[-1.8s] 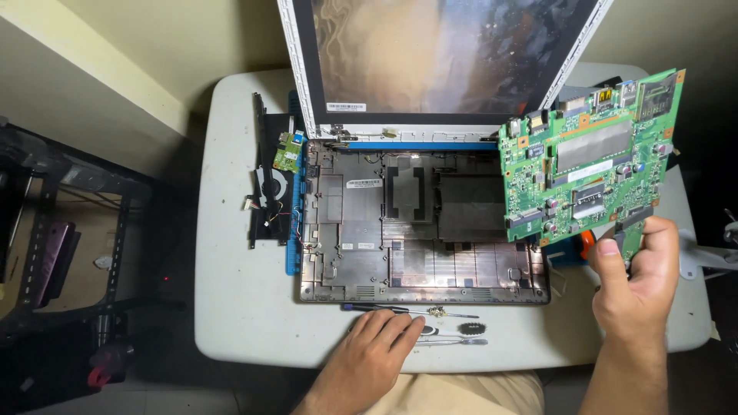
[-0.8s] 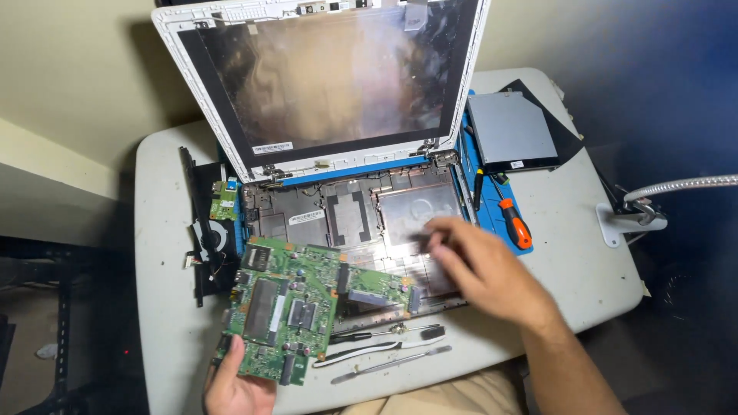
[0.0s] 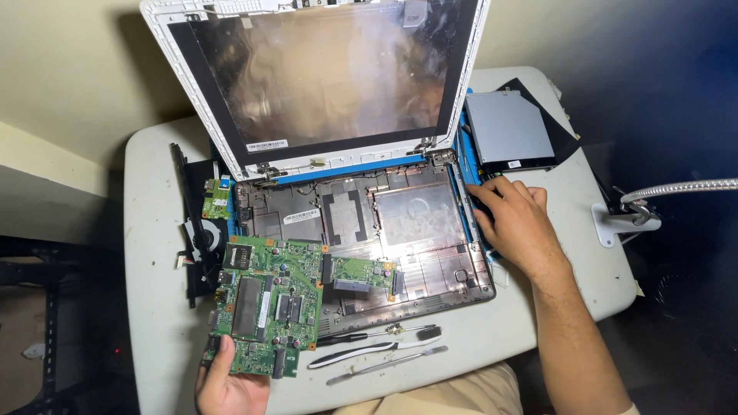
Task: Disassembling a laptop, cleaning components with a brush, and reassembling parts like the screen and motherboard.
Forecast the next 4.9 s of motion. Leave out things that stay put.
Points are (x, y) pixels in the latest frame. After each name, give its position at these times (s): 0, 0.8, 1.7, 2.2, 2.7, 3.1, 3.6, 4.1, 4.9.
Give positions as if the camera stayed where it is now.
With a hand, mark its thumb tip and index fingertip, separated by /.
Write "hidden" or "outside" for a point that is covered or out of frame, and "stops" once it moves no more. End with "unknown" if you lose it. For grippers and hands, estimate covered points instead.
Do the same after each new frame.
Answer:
green laptop motherboard: (274, 304) (279, 299) (269, 274) (285, 278) (290, 279) (288, 279) (293, 279) stops
small Wi-Fi card: hidden (484, 212) (367, 306) (356, 316) (354, 311) (352, 314) (359, 323) (358, 314) (358, 311)
left hand: (227, 339)/(233, 326) (234, 346)/(237, 321) (264, 330)/(245, 293) (277, 334)/(259, 291) (284, 332)/(267, 294) (281, 332)/(262, 295) (285, 334)/(268, 295) (289, 330)/(273, 297) (291, 330)/(274, 295)
right hand: (476, 213)/(469, 188) (482, 217)/(471, 210) (374, 314)/(368, 302) (367, 319)/(360, 299) (361, 316)/(365, 299) (359, 320)/(363, 303) (369, 342)/(364, 321) (369, 320)/(387, 286) (370, 316)/(389, 276)

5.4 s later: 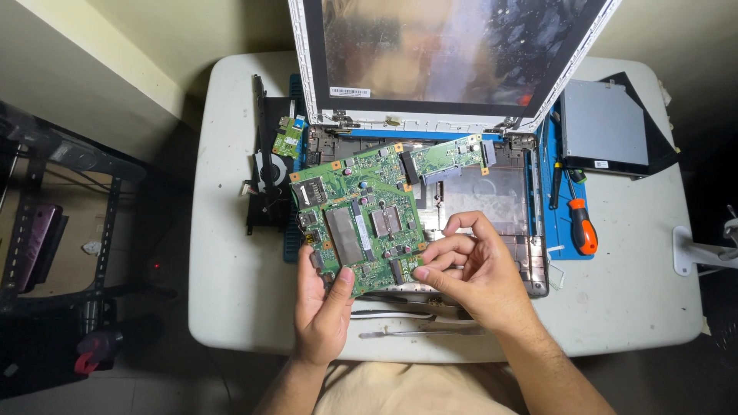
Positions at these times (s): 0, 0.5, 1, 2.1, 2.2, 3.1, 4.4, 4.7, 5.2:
green laptop motherboard: (360, 224) (361, 225) (359, 228) (381, 272) (372, 254) (355, 208) (308, 218) (310, 220) (316, 216)
left hand: (345, 268)/(337, 234) (347, 270)/(335, 233) (345, 275)/(326, 239) (318, 278)/(309, 224) (308, 287)/(325, 245) (337, 240)/(324, 209) (273, 260)/(261, 235) (275, 261)/(264, 236) (281, 257)/(270, 232)
right hand: (420, 274)/(446, 239) (422, 274)/(448, 239) (416, 273)/(453, 244) (454, 263)/(442, 247) (443, 250)/(437, 241) (427, 248)/(415, 231) (393, 138)/(400, 133) (398, 149)/(382, 129) (400, 154)/(391, 147)

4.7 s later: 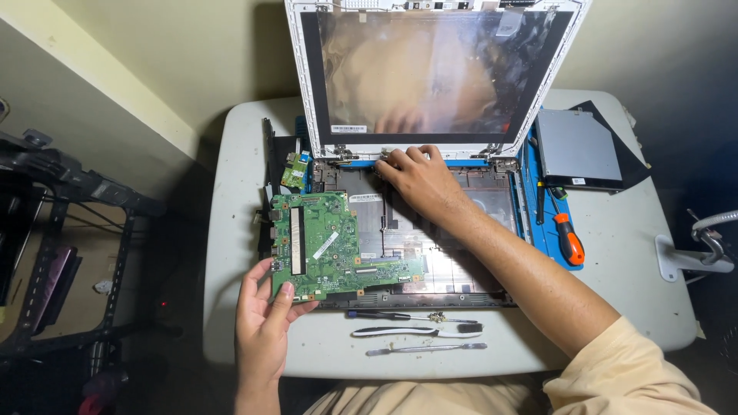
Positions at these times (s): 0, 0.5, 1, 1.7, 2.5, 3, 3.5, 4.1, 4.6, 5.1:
green laptop motherboard: (318, 246) (324, 242) (328, 240) (332, 239) (337, 237) (340, 237) (341, 222) (356, 212) stops
left hand: (288, 285)/(277, 262) (293, 281)/(282, 259) (298, 278)/(287, 256) (302, 275)/(290, 253) (306, 276)/(294, 254) (310, 276)/(299, 254) (308, 253)/(297, 231) (323, 242)/(312, 220) (326, 242)/(309, 221) (343, 249)/(310, 219)
right hand: (395, 179)/(380, 162) (397, 183)/(389, 177) (392, 194)/(387, 183) (390, 196)/(370, 180) (433, 177)/(420, 169) (422, 199)/(417, 184) (399, 197)/(387, 178) (411, 187)/(407, 181) (392, 254)/(397, 187) (396, 258)/(396, 188)

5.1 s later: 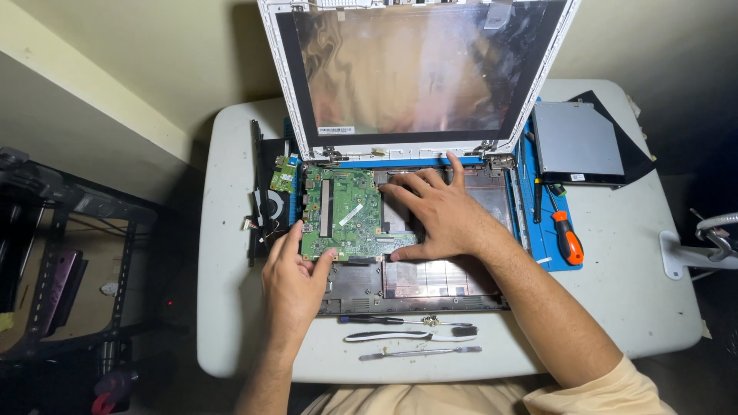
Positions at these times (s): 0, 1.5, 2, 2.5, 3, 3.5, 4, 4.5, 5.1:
left hand: (332, 254)/(298, 224) (319, 268)/(317, 255) (321, 267)/(318, 254) (325, 267)/(322, 252) (304, 268)/(320, 251) (307, 267)/(316, 254) (300, 260)/(299, 249) (286, 265)/(299, 260) (279, 266)/(288, 267)
right hand: (385, 262)/(385, 191) (386, 266)/(380, 182) (389, 261)/(388, 188) (391, 259)/(391, 193) (392, 258)/(388, 186) (408, 255)/(396, 223) stops

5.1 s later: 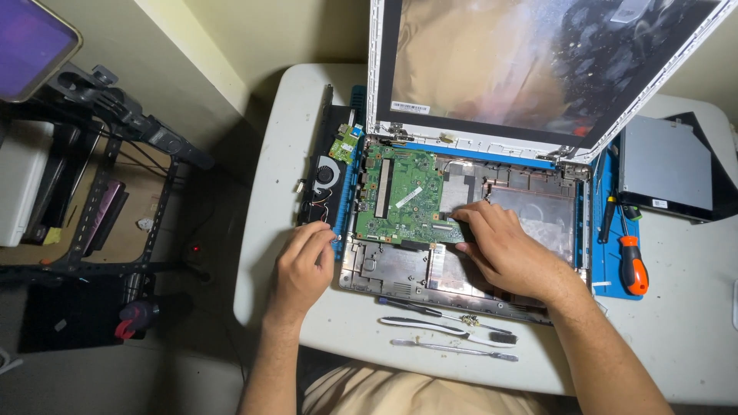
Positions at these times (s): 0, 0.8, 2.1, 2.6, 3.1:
left hand: (326, 236)/(335, 238) (328, 236)/(338, 239) (406, 194)/(425, 179) (408, 197)/(420, 172) (406, 222)/(410, 192)
right hand: (456, 245)/(454, 220) (450, 248)/(448, 222) (445, 250)/(444, 225) stops

